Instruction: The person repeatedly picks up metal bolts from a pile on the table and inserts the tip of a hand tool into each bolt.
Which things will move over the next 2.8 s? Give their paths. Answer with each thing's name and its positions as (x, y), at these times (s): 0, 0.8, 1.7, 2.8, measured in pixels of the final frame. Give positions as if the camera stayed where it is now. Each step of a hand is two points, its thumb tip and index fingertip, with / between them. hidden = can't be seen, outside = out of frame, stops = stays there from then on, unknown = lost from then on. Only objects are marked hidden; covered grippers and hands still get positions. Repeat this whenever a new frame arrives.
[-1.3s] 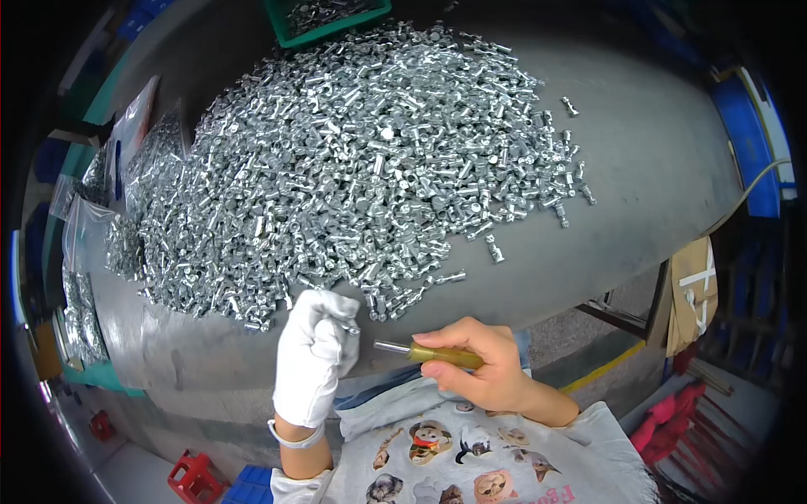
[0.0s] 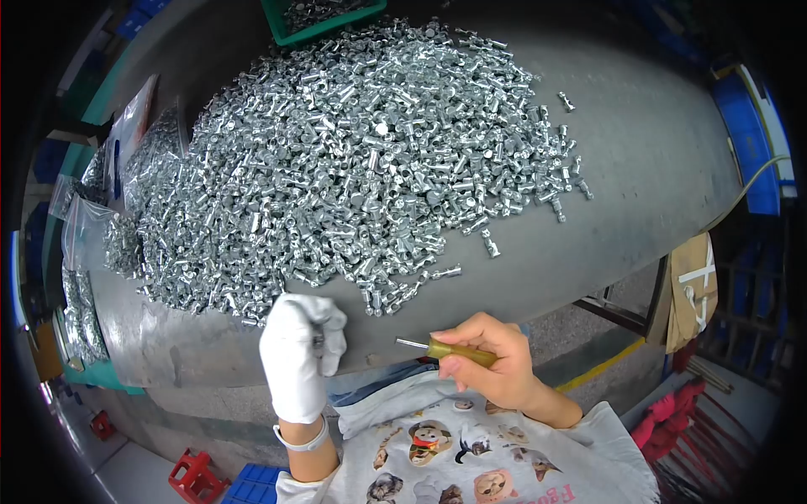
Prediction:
hand tool with olive-yellow handle: (446, 352) (427, 345) (430, 340) (427, 349)
silver metal bolt: hidden (359, 297) (353, 321) (350, 327)
left hand: (290, 303)/(322, 314) (377, 296)/(347, 299) (332, 299)/(356, 304) (325, 309)/(349, 304)
right hand: (442, 363)/(434, 338) (423, 359)/(425, 336) (422, 354)/(421, 328) (420, 360)/(412, 337)

